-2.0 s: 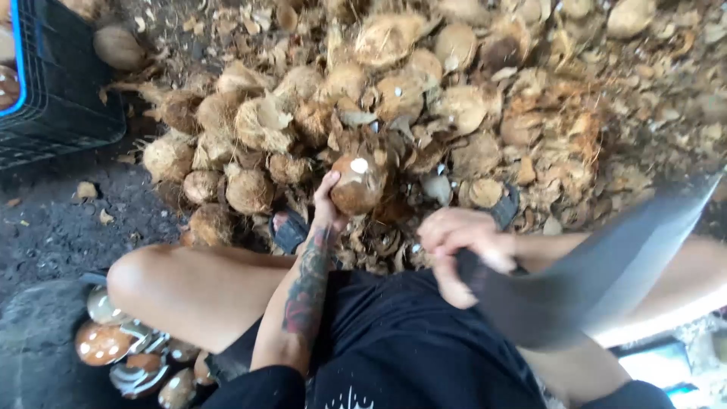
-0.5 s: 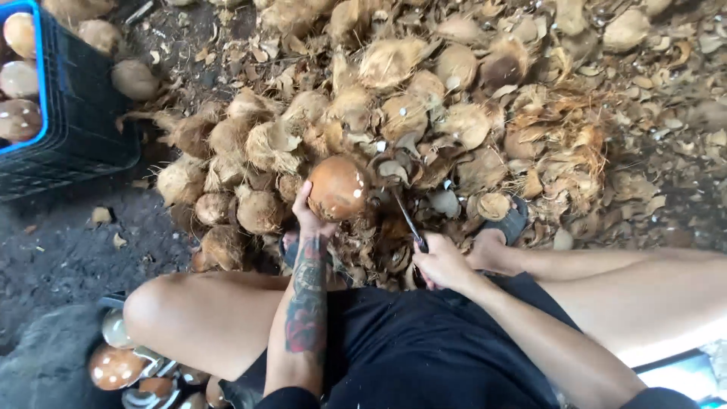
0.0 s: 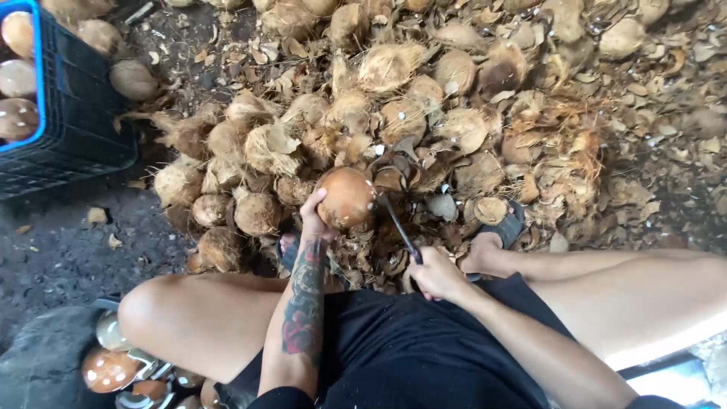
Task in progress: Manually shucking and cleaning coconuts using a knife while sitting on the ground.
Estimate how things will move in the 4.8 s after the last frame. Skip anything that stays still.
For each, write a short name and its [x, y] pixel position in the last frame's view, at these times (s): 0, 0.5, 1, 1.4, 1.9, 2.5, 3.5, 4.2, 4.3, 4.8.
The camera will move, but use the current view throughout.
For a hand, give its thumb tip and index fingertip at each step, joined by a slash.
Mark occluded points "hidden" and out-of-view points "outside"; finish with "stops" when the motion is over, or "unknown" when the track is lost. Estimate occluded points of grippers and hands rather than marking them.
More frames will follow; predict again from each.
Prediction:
curved machete knife: [403, 233] [386, 225] [491, 276] [401, 226] [393, 219] [445, 217] [408, 215] [478, 248] [388, 220] [449, 252]
left hand: [324, 187]/[333, 174] [315, 184]/[334, 183] [326, 189]/[342, 189] [324, 185]/[339, 178] [318, 177]/[344, 178] [333, 183]/[348, 183] [315, 176]/[335, 174] [322, 184]/[340, 184] [319, 182]/[339, 182] [309, 186]/[331, 182]
right hand: [405, 267]/[416, 282] [411, 264]/[410, 261] [417, 262]/[423, 269] [409, 267]/[409, 272] [407, 258]/[411, 263] [408, 309]/[424, 304] [414, 241]/[420, 247] [410, 261]/[412, 264] [405, 256]/[403, 238] [402, 262]/[419, 274]

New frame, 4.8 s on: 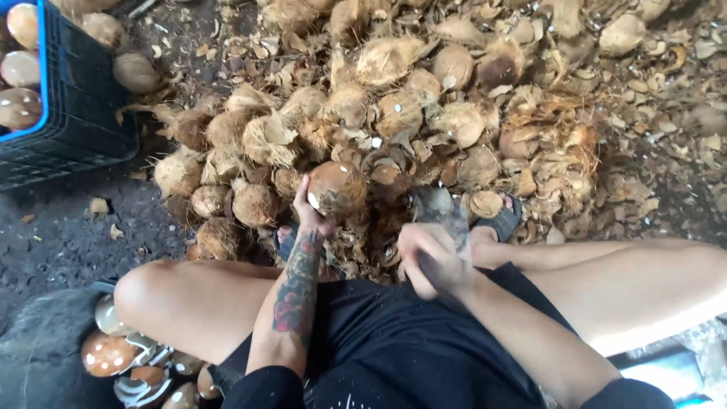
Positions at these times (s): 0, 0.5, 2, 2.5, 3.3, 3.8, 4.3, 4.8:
brown shelled coconut: [336, 190] [344, 196] [338, 184] [345, 187] [344, 182] [341, 184] [357, 190] [342, 184]
curved machete knife: [441, 239] [468, 238] [448, 235] [480, 173] [495, 182] [429, 205] [432, 196] [411, 211]
left hand: [306, 175]/[328, 172] [315, 175]/[339, 175] [306, 168]/[324, 163] [320, 168]/[345, 171] [317, 167]/[341, 168] [312, 166]/[336, 165] [324, 171]/[345, 172] [310, 166]/[334, 166]
right hand: [395, 248]/[411, 260] [399, 254]/[410, 262] [411, 245]/[418, 257] [421, 245]/[428, 253] [402, 246]/[410, 250] [408, 248]/[411, 247] [407, 231]/[413, 241] [413, 249]/[423, 259]

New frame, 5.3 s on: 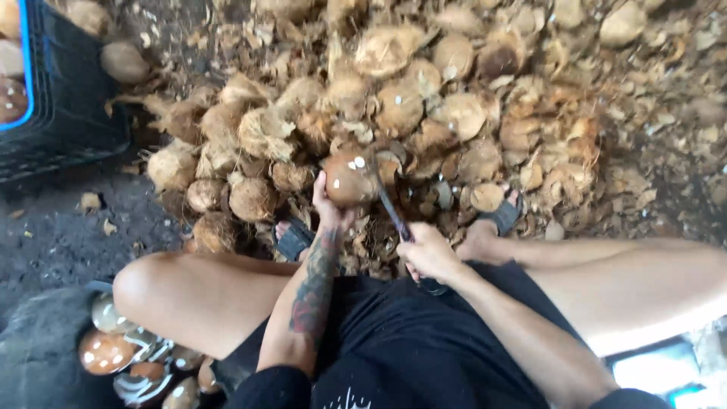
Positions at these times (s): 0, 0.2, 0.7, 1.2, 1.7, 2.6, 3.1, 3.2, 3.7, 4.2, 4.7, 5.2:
brown shelled coconut: [351, 177] [344, 170] [345, 185] [351, 191] [354, 188] [353, 168] [318, 161] [323, 170] [331, 171] [334, 170] [345, 176] [314, 166]
curved machete knife: [392, 212] [449, 161] [534, 235] [424, 197] [405, 213] [408, 206] [439, 159] [482, 174] [374, 210] [378, 205] [390, 199] [383, 195]
left hand: [323, 170]/[339, 168] [301, 156]/[327, 149] [312, 169]/[335, 168] [321, 165]/[347, 166] [323, 178]/[347, 173] [319, 151]/[344, 139] [280, 155]/[326, 138] [288, 170]/[317, 158] [297, 167]/[322, 155] [307, 172]/[331, 163] [315, 169]/[338, 164] [286, 148]/[313, 139]
right hand: [399, 249]/[404, 254] [405, 264]/[413, 261] [425, 266]/[441, 285] [408, 245]/[417, 268] [413, 258]/[419, 264] [392, 261]/[400, 259] [422, 251]/[423, 259] [411, 261]/[423, 267] [379, 251]/[391, 270] [382, 256]/[394, 265] [401, 246]/[400, 247] [392, 246]/[405, 252]

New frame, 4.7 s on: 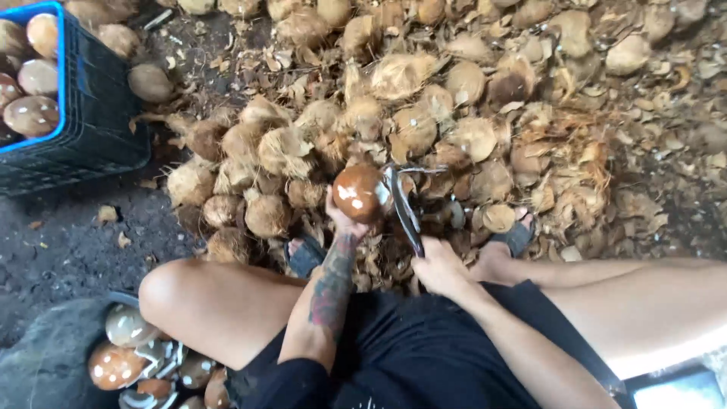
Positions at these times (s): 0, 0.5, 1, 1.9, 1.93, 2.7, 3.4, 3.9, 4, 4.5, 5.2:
brown shelled coconut: [361, 192] [334, 181] outside outside outside outside outside outside outside outside outside
curved machete knife: [407, 216] [403, 211] [116, 298] outside outside outside outside outside outside outside outside
left hand: [332, 185]/[355, 180] [309, 163]/[335, 155] outside outside outside outside outside outside outside outside outside
right hand: [417, 263]/[415, 264] [410, 263]/[424, 269] [234, 338]/[222, 324] outside outside outside outside outside outside outside outside

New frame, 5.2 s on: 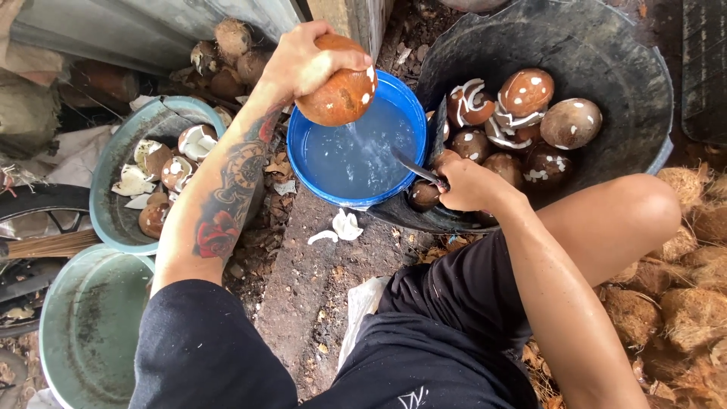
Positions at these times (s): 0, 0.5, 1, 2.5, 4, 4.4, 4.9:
brown shelled coconut: [336, 83] [344, 80] [395, 63] outside [633, 404] [645, 406] [609, 400]
curved machete knife: [419, 170] [466, 143] [558, 91] outside outside outside outside
left hand: [364, 60]/[343, 49] [370, 53]/[351, 53] [409, 13]/[411, 29] outside [688, 408]/outside [712, 398]/outside outside/[633, 408]
right hand: [449, 192]/[453, 194] [476, 160]/[482, 172] [573, 127]/[594, 132] outside outside outside outside

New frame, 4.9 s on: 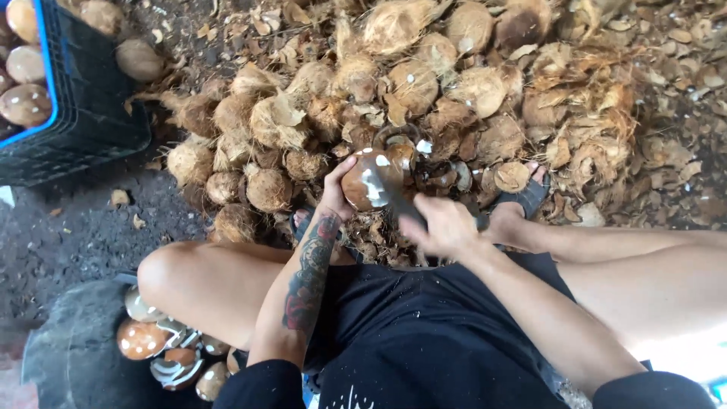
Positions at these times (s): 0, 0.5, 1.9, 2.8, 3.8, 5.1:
curved machete knife: [396, 199] [406, 171] [403, 171] [401, 196] [385, 208] [431, 172]
left hand: [354, 155]/[370, 153] [358, 167]/[367, 150] [332, 156]/[364, 158] [335, 148]/[359, 154] [333, 158]/[358, 162] [333, 156]/[353, 156]
right hand: [398, 225]/[420, 216] [412, 192]/[423, 211] [411, 203]/[416, 207] [407, 230]/[418, 210] [398, 235]/[409, 212] [442, 171]/[455, 165]

